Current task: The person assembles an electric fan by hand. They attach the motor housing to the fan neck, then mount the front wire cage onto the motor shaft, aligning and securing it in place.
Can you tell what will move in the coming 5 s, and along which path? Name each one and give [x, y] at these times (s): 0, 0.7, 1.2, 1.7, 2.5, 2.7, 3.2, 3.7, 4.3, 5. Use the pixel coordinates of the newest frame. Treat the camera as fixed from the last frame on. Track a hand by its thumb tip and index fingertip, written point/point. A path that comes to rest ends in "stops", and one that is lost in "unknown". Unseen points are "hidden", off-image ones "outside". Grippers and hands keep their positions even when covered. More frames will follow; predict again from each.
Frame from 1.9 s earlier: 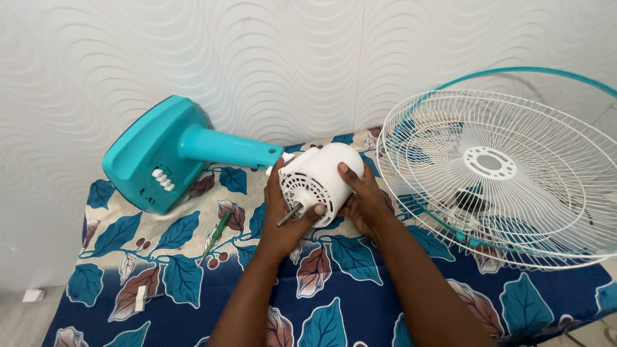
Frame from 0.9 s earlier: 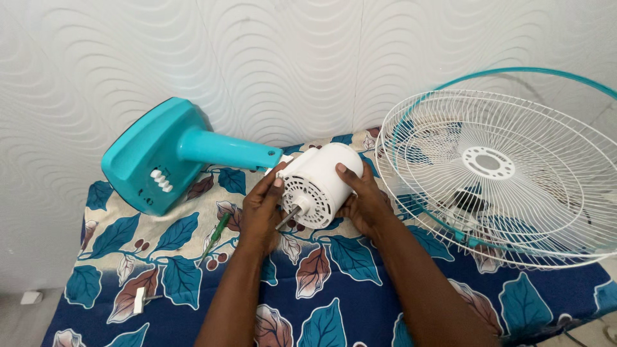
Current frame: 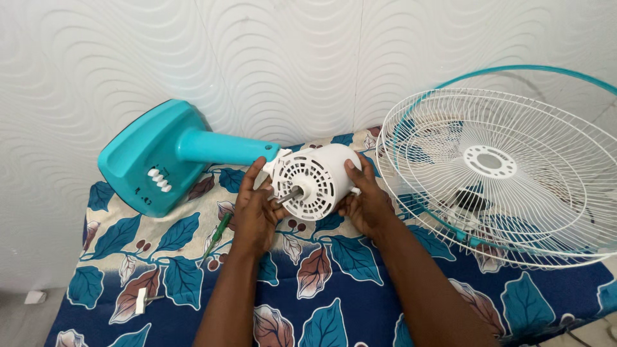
left hand: [269, 188]/[263, 158] [272, 184]/[266, 172] [278, 188]/[273, 174] [273, 184]/[275, 176] [275, 185]/[280, 180] [284, 187]/[283, 178] [289, 190]/[284, 180] stops
right hand: [351, 162]/[351, 154] [350, 162]/[343, 155] [363, 160]/[334, 169] [362, 160]/[333, 166] [364, 159]/[335, 165] [366, 158]/[334, 162] stops

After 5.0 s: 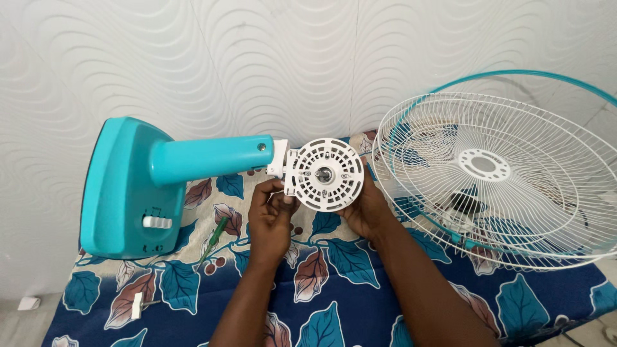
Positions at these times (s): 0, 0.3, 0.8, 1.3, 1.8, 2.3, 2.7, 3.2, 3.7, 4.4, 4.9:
teal fan body with white motor housing: [209, 157] [213, 158] [215, 161] [214, 161] [214, 162] [213, 164] [212, 165] [207, 162] [200, 166] [186, 187] [182, 191]
left hand: [289, 195]/[284, 184] [276, 192]/[285, 186] [277, 188]/[275, 182] [283, 194]/[278, 182] [285, 197]/[277, 190] [327, 210]/[297, 187] [328, 206]/[297, 184] [237, 182]/[258, 171] [225, 180]/[234, 170] [215, 184]/[230, 172] [211, 180]/[221, 175]
right hand: [365, 160]/[330, 164] [365, 159]/[332, 166] [363, 158]/[330, 167] [364, 159]/[331, 168] [361, 159]/[335, 166] [359, 160]/[334, 165] [358, 160]/[336, 162] [361, 161]/[335, 166] [358, 160]/[324, 182] [349, 163]/[322, 183] [342, 165]/[319, 191]

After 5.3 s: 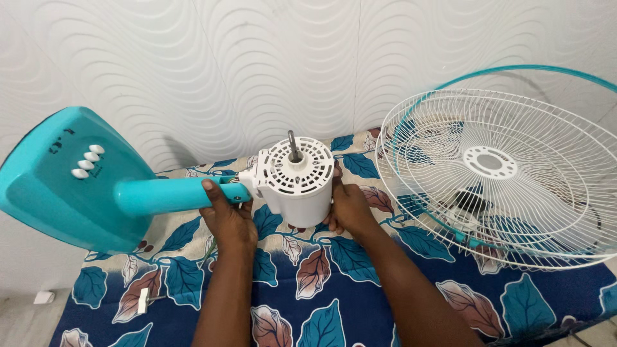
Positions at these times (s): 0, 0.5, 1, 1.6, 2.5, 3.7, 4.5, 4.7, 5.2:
left hand: [206, 185]/[213, 182] [206, 183]/[217, 183] [211, 185]/[214, 182] [216, 185]/[215, 181] [221, 187]/[239, 185] [231, 186]/[246, 188] [226, 187]/[244, 191] [228, 187]/[241, 188] [227, 184]/[231, 201]
right hand: [337, 174]/[324, 207] [328, 181]/[323, 208] [333, 176]/[331, 201] [334, 176]/[328, 198] [337, 173]/[331, 199] [334, 176]/[331, 187] stops

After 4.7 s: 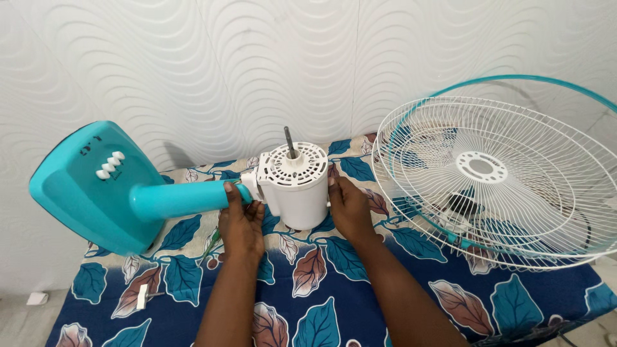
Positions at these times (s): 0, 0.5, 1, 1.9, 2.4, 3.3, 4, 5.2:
teal fan body with white motor housing: [180, 200] [181, 198] [180, 199] [179, 200] [179, 200] [176, 209] stops
white wire fan cage: [481, 168] [481, 168] [481, 168] [481, 168] [483, 168] [485, 162] [409, 115] [294, 146]
left hand: [227, 187]/[240, 187] [227, 183]/[230, 199] [238, 174]/[236, 183] [244, 188]/[232, 178] [247, 190]/[234, 177] [244, 193]/[232, 177] [219, 159]/[221, 141] [85, 193]/[172, 161]
right hand: [331, 180]/[327, 186] [330, 179]/[328, 189] [331, 180]/[328, 187] [335, 179]/[338, 181] [373, 193]/[405, 162] [441, 196]/[437, 180] [417, 207]/[404, 204] [360, 252]/[346, 250]

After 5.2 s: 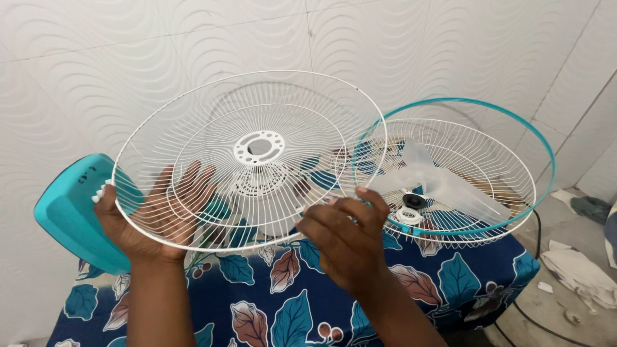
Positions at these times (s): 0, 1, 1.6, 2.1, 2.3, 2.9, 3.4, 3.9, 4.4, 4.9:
white wire fan cage: [259, 147] [248, 145] [259, 147] [261, 150] [258, 151] [261, 166] stops
left hand: [105, 190]/[167, 172] [72, 214]/[155, 175] [134, 212]/[178, 177] [96, 194]/[177, 178] [112, 191]/[172, 177] [129, 211]/[184, 193] [138, 218]/[186, 194] [133, 213]/[176, 189] [130, 210]/[184, 193] [131, 212]/[186, 195]
right hand: [312, 223]/[299, 219] [375, 136]/[360, 138] [377, 144]/[356, 131] [384, 129]/[355, 131] [387, 131]/[350, 135] [378, 137]/[341, 141] [380, 141]/[342, 142] [380, 142]/[338, 142] [377, 148]/[345, 146] [378, 147]/[345, 143]

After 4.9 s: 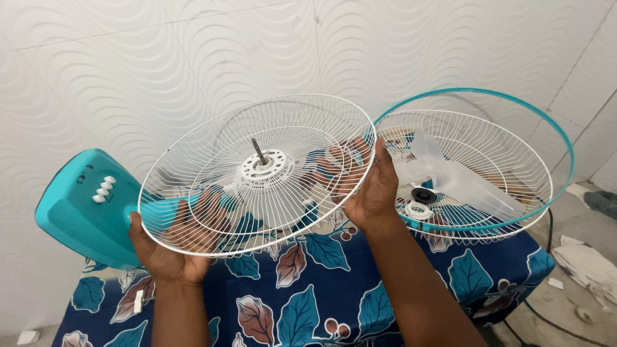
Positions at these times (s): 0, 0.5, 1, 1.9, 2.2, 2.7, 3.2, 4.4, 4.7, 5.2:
white plastic lock nut: [418, 210] [418, 210] [418, 210] [418, 210] [418, 210] [418, 210] hidden [338, 136] [264, 152] [246, 135]
left hand: [127, 215]/[184, 196] [125, 224]/[176, 197] [133, 228]/[178, 197] [127, 226]/[184, 199] [129, 233]/[191, 203] [235, 220]/[262, 220] [309, 226]/[315, 226] [290, 193]/[298, 184] [288, 195]/[267, 143] [248, 137]/[248, 124]
right hand: [384, 142]/[348, 138] [388, 138]/[350, 133] [387, 142]/[350, 139] [393, 152]/[352, 145] [382, 168]/[355, 162] [377, 173]/[380, 171] [400, 201]/[412, 191] [324, 141]/[332, 122] [268, 152]/[274, 140] [267, 145]/[263, 125]

